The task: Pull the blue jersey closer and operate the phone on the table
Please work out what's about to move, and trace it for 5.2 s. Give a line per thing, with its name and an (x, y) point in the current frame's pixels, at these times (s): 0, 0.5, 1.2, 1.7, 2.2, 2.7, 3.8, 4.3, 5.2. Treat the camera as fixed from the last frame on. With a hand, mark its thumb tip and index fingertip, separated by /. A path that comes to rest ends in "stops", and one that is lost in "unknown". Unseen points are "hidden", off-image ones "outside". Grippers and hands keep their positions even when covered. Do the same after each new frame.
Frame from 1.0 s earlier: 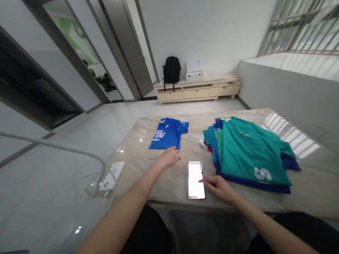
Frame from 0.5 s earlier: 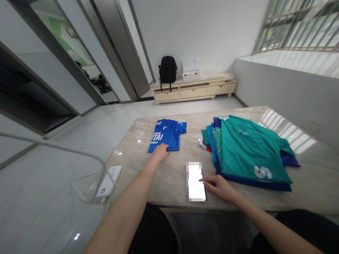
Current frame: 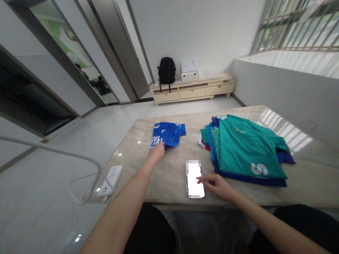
blue jersey: (167, 136) (163, 144) stops
left hand: (166, 145)/(164, 146) (153, 144)/(150, 144) (165, 155)/(166, 150) (163, 153)/(165, 151) (163, 154)/(165, 151) (165, 157)/(166, 151) (165, 158)/(165, 151) (167, 157)/(167, 153) (167, 158)/(168, 153)
right hand: (201, 182)/(197, 181) (203, 185)/(198, 182) (204, 189)/(196, 177) (204, 184)/(202, 188) (205, 187)/(199, 181) (206, 186)/(200, 180) (207, 188)/(200, 182) (208, 187)/(200, 180) (205, 185)/(197, 172)

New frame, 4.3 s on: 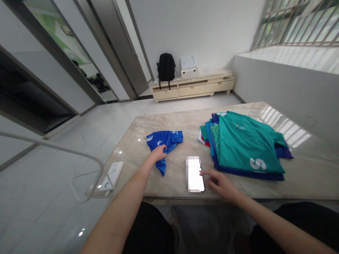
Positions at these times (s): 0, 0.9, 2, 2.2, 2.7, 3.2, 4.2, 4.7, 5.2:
right hand: (207, 181)/(199, 175) (205, 180)/(197, 167) (204, 177)/(198, 176) (204, 178)/(201, 183) (204, 179)/(202, 184) (204, 179)/(202, 185) (205, 180)/(202, 185) (205, 179)/(200, 176) (205, 179)/(199, 174)

